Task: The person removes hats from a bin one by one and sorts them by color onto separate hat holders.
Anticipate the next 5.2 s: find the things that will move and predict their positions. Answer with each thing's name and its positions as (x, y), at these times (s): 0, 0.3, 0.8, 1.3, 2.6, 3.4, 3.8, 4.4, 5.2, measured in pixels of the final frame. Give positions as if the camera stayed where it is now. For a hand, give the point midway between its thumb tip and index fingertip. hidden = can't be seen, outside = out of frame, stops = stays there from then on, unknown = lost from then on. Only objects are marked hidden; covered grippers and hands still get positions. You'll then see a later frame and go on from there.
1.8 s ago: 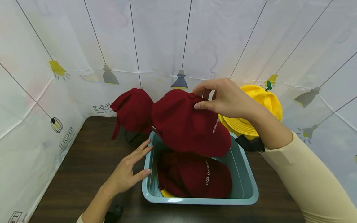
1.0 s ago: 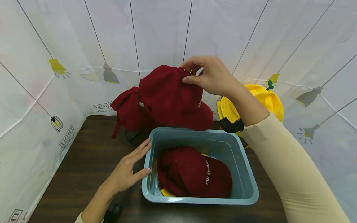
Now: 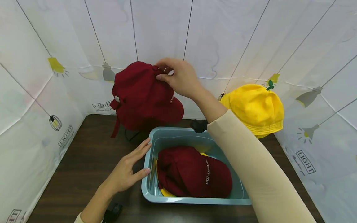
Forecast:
dark red baseball cap: (146, 93) (141, 97) (139, 102) (138, 105) (135, 107) stops
right hand: (162, 73) (156, 78) (151, 83) (149, 86) (144, 90) (145, 90) (152, 88) (170, 89) (186, 95)

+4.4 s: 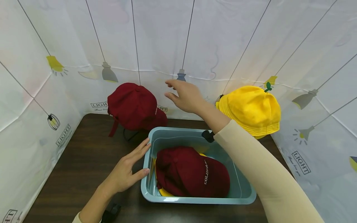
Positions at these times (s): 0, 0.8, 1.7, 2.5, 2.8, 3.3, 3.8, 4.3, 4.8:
right hand: (170, 90) (186, 96) (195, 119) (189, 146) (188, 151) (186, 160) (187, 164) stops

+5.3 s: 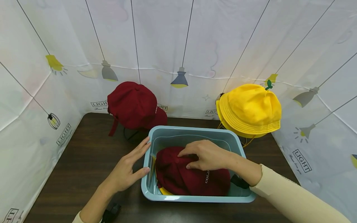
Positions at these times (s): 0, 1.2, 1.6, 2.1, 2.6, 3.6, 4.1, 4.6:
dark red baseball cap: (190, 172) (191, 171) (191, 169) (191, 167) (192, 163) (194, 154) (194, 144) (192, 134)
right hand: (187, 161) (190, 157) (192, 154) (196, 150) (200, 145) (209, 134) (211, 125) (211, 116)

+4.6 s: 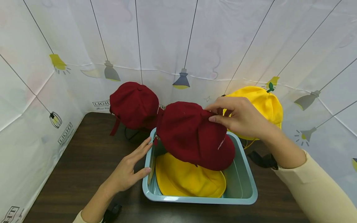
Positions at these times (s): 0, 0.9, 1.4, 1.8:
dark red baseball cap: (194, 135) (189, 116) (179, 103) (168, 97)
right hand: (213, 118) (208, 96) (197, 82) (187, 75)

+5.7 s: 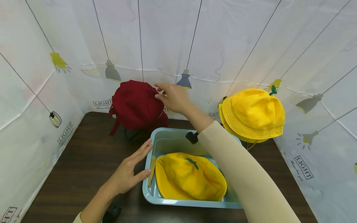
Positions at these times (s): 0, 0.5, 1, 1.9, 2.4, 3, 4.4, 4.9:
right hand: (160, 91) (171, 94) (184, 98) (196, 124) (198, 142) (197, 155) (196, 164) (197, 162)

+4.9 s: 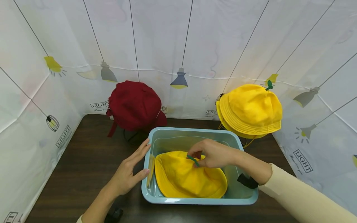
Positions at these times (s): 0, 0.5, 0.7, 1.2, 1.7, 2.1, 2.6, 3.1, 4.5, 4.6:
yellow bucket hat with green sprout: (191, 175) (191, 175) (191, 174) (193, 172) (196, 169) (198, 165) (201, 161) (208, 152) (243, 122) (246, 120)
right hand: (196, 160) (198, 159) (199, 158) (203, 155) (207, 149) (211, 145) (218, 139) (227, 129) (265, 94) (267, 92)

